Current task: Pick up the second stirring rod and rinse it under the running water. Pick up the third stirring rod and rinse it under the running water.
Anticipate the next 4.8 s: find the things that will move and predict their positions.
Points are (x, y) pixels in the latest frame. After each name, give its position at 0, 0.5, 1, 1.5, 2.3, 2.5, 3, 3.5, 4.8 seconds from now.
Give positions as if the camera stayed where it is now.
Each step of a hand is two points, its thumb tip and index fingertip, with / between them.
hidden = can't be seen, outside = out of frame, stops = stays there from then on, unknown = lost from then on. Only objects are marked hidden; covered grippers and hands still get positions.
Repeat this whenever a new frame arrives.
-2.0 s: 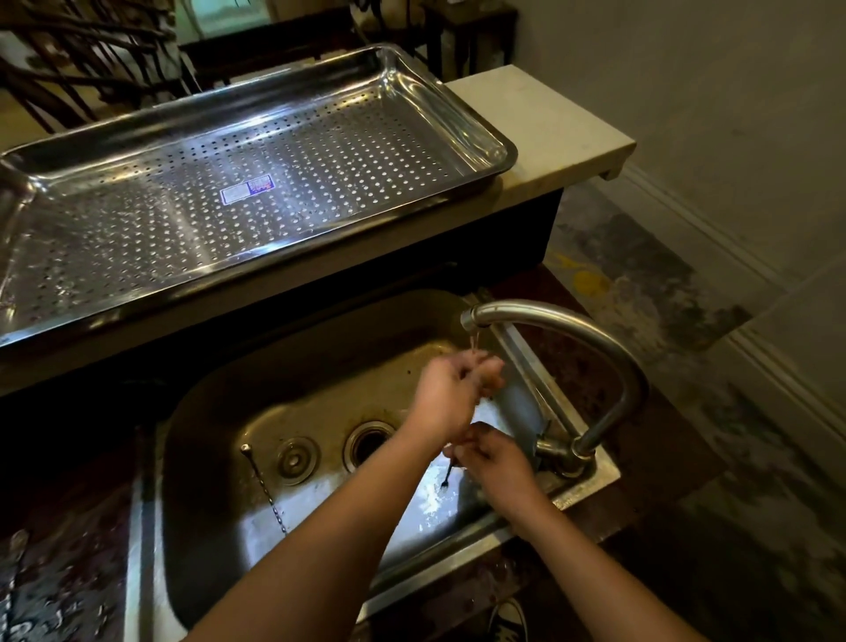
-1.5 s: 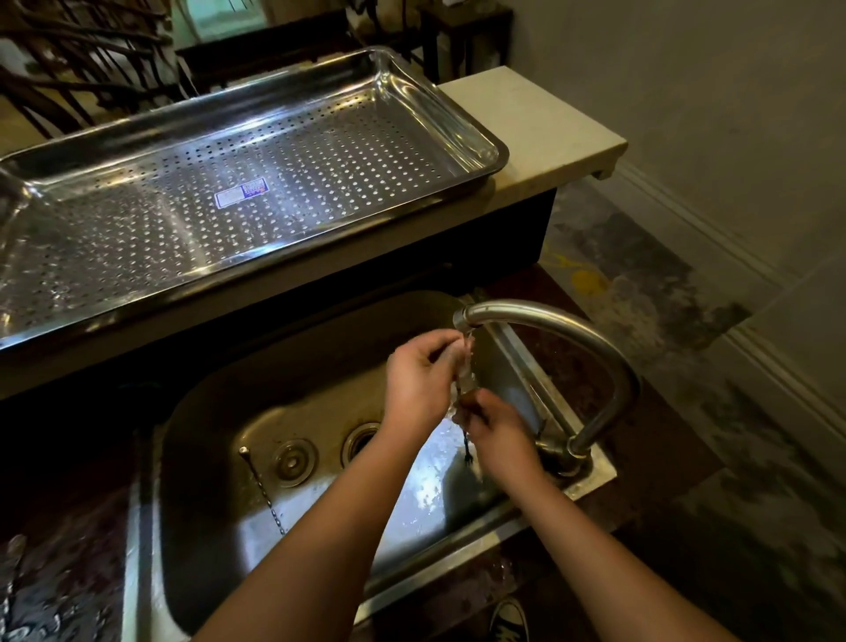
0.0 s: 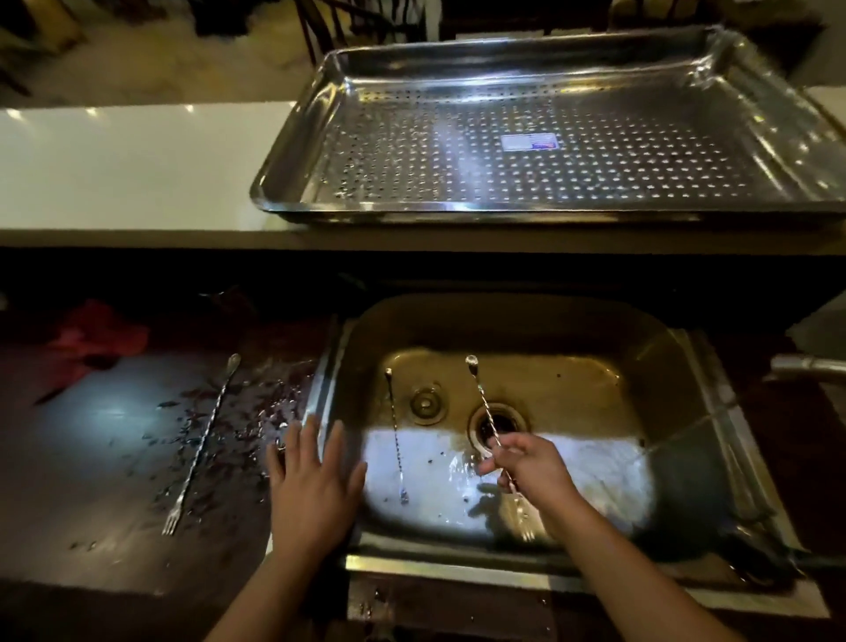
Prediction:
twisted metal stirring rod: (500, 447) (399, 442) (382, 428) stops
twisted metal stirring rod: (204, 441) (204, 441) (204, 441) (204, 441) (204, 441) (200, 441) (209, 429) (223, 416) (535, 486)
left hand: (362, 462)/(338, 424) (355, 474)/(335, 428) (356, 476)/(341, 428) (354, 474)/(338, 429) (297, 467)/(287, 432) (242, 452)/(241, 440) (204, 439)/(196, 446) (221, 431)/(205, 434) (517, 508)/(532, 497)
right hand: (493, 451)/(488, 451) (399, 445)/(394, 444) (385, 441)/(379, 436) (455, 488)/(451, 483) (494, 504)/(505, 493) (493, 504)/(502, 495) (492, 505)/(498, 497) (491, 506)/(496, 493) (604, 432)/(585, 449)

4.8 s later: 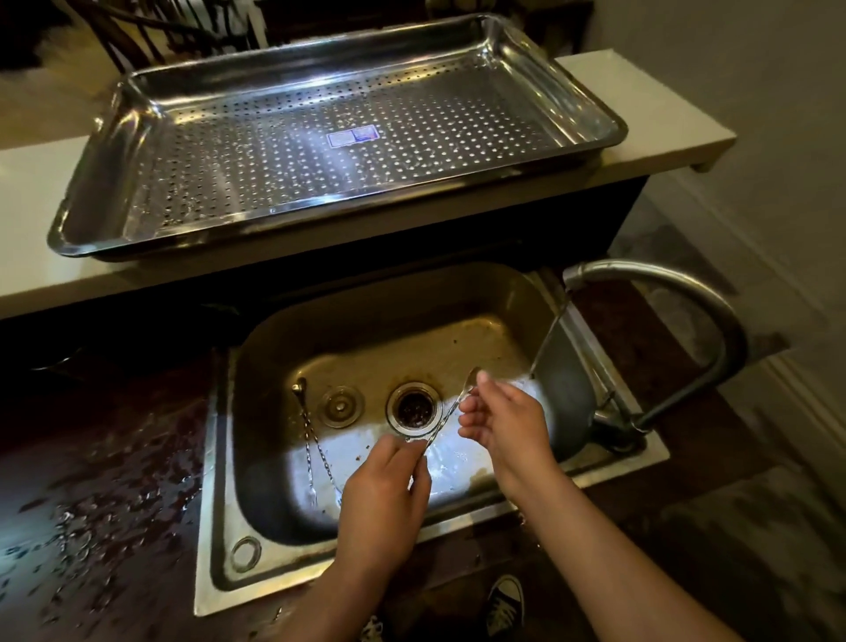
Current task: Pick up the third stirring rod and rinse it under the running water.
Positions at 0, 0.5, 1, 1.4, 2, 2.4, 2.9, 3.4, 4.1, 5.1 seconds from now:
twisted metal stirring rod: (431, 439) (439, 438) (447, 438) (465, 430) (493, 420) (493, 415) (486, 409) (485, 404) (497, 395) (505, 387)
left hand: (421, 465)/(430, 450) (434, 456)/(445, 447) (441, 453)/(452, 446) (460, 440)/(470, 434) (493, 424)/(502, 419) (491, 421)/(500, 417) (483, 412)/(491, 407) (481, 408)/(490, 403) (484, 399)/(501, 405) (500, 396)/(508, 393)
right hand: (477, 374)/(466, 394) (475, 378)/(475, 380) (497, 370)/(489, 371) (508, 369)/(513, 356) (542, 351)/(539, 357) (536, 358)/(534, 354) (519, 359)/(520, 353) (532, 340)/(528, 343) (546, 328)/(534, 333) (537, 335)/(534, 339)

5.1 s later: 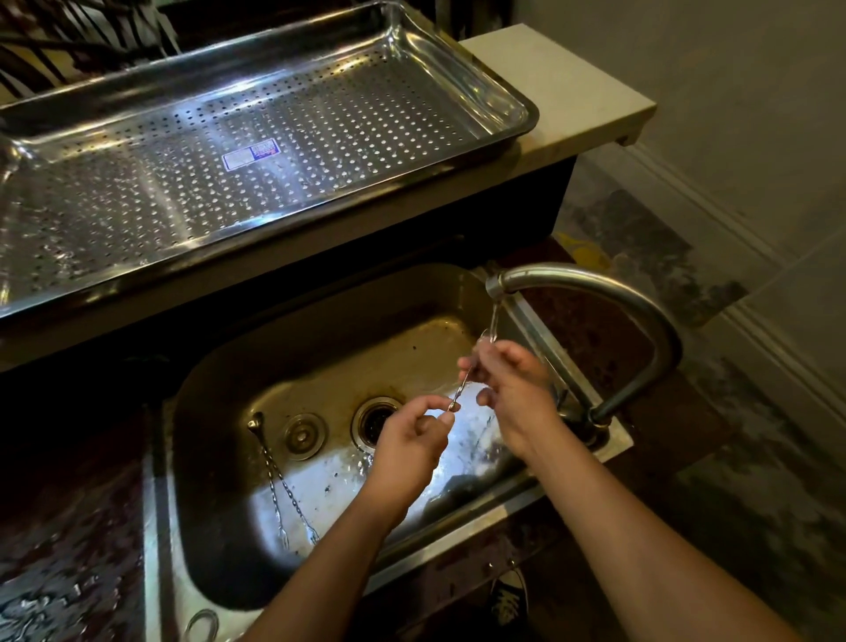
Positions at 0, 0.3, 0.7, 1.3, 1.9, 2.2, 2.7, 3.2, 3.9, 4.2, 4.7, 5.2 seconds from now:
twisted metal stirring rod: (452, 404) (446, 397) (447, 397) (474, 367) (488, 359) (473, 357) (448, 337) (419, 348) (440, 387) (462, 367) (450, 374) (469, 374)
left hand: (448, 415)/(455, 410) (439, 410)/(453, 413) (440, 408)/(456, 415) (461, 388)/(469, 381) (479, 317)/(489, 315) (470, 317)/(478, 313) (403, 318)/(409, 317) (343, 357)/(345, 356) (405, 410)/(403, 410) (431, 400)/(440, 397) (397, 419)/(405, 420) (442, 428)/(451, 433)
right hand: (478, 343)/(476, 348) (470, 343)/(468, 342) (479, 326)/(469, 341) (479, 328)/(468, 329) (477, 336)/(476, 327) (470, 338)/(454, 325) (458, 335)/(459, 348) (481, 339)/(488, 335) (490, 334)/(470, 345) (437, 369)/(441, 363) (496, 315)/(490, 316) (481, 329)/(470, 325)

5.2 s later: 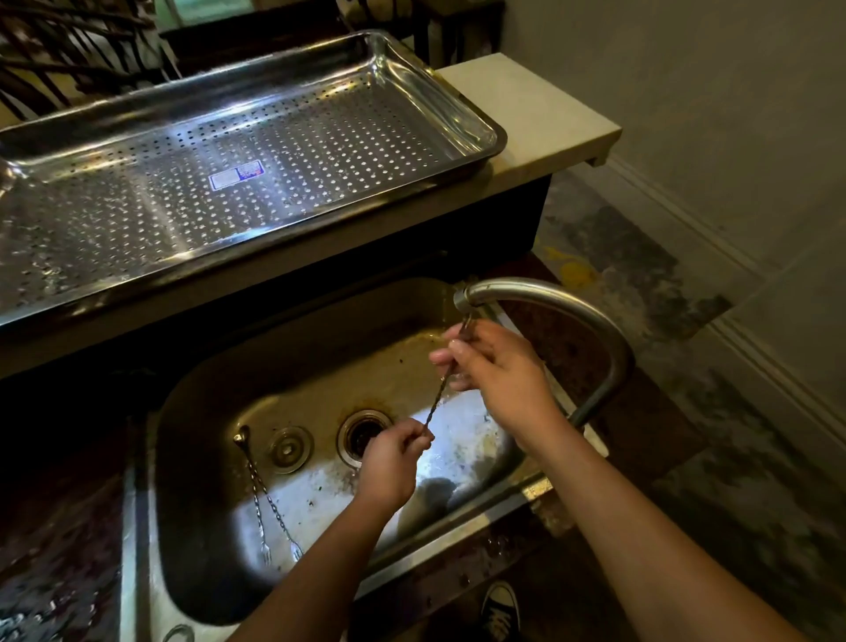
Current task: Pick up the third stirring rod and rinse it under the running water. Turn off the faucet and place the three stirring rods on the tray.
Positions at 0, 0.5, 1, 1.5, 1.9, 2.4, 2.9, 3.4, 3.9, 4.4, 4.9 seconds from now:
twisted metal stirring rod: (443, 385) (463, 355) (456, 369) (495, 381) (499, 391) (382, 432) (288, 482) (260, 495) stops
metal faucet lever handle: (533, 389) (533, 389) (533, 389) (533, 389) (533, 389) (533, 389) (533, 389) (533, 389) (533, 389) (543, 407) (547, 403)
left hand: (424, 439)/(432, 444) (470, 364)/(476, 369) (408, 384)/(406, 352) (468, 365)/(474, 371) (441, 344)/(452, 345) (355, 420)/(361, 410) (199, 533)/(171, 501) (212, 533)/(175, 503) (206, 531)/(168, 500) (216, 545)/(188, 509) (218, 542)/(189, 506)
right hand: (454, 341)/(443, 337) (470, 335)/(465, 333) (501, 361)/(492, 359) (523, 385)/(516, 384) (529, 418)/(526, 406) (413, 472)/(416, 485) (291, 504)/(299, 513) (256, 523)/(269, 522) (332, 499)/(331, 507) (512, 427)/(502, 439) (530, 411)/(533, 393)

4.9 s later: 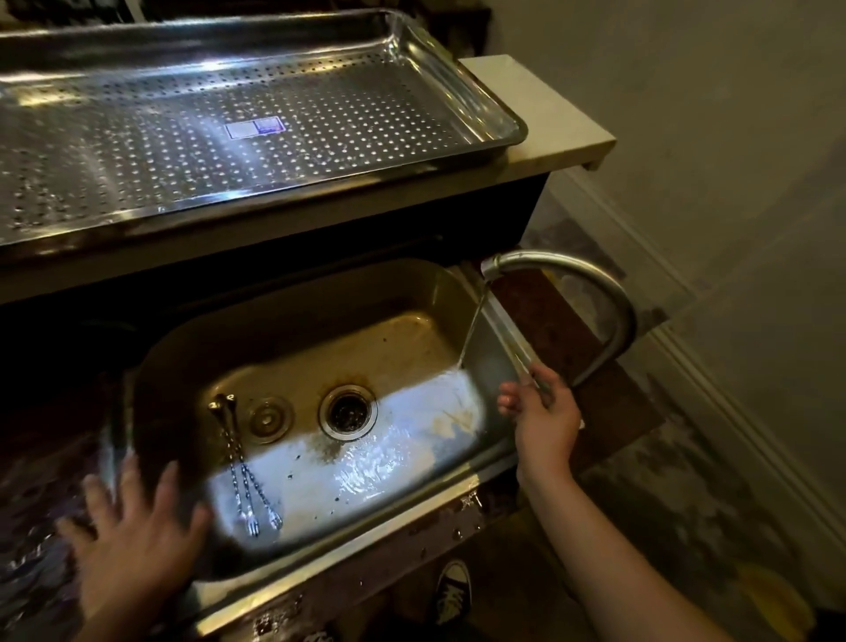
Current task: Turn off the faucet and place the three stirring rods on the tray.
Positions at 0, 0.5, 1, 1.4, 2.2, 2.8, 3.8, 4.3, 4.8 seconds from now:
twisted metal stirring rod: (242, 466) (242, 466) (242, 466) (242, 466) (242, 466) (242, 466) (240, 460) (257, 436) (236, 335)
left hand: (205, 502)/(172, 467) (267, 504)/(237, 465) (280, 518)/(252, 478) (279, 519)/(250, 481) (250, 526)/(217, 487) (181, 508)/(142, 467) (187, 508)/(149, 475) (174, 501)/(127, 463) (164, 500)/(99, 462)
right hand: (525, 382)/(530, 365) (531, 379)/(530, 366) (536, 375)/(527, 366) (536, 384)/(526, 372) (371, 411)/(359, 404) (262, 454)/(264, 451) (228, 457)/(245, 465) (265, 445)/(263, 450) (245, 348)/(247, 350)

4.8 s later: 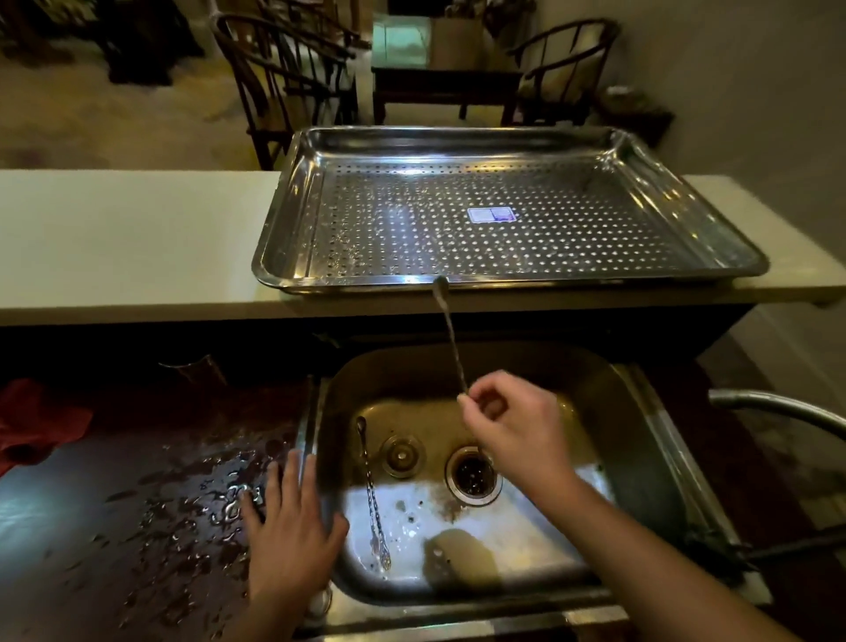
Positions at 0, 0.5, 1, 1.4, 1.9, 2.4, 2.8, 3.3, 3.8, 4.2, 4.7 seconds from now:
twisted metal stirring rod: (465, 390) (564, 188) (534, 218) (532, 226) stops
twisted metal stirring rod: (373, 495) (373, 495) (373, 495) (373, 495) (373, 495) (373, 495) (373, 495) (376, 493) (391, 491) (408, 474) (453, 302)
left hand: (341, 505)/(303, 453) (344, 500)/(301, 453) (343, 516)/(308, 484) (341, 512)/(304, 468) (338, 504)/(300, 455) stops
right hand: (462, 402)/(469, 406) (563, 184)/(564, 193) (530, 213)/(544, 219) (533, 213)/(535, 220) (505, 199)/(514, 205) (395, 428)/(402, 436) (387, 489)/(386, 497) (372, 496)/(378, 498) (381, 480)/(388, 489) (403, 474)/(399, 472) (455, 316)/(443, 307)

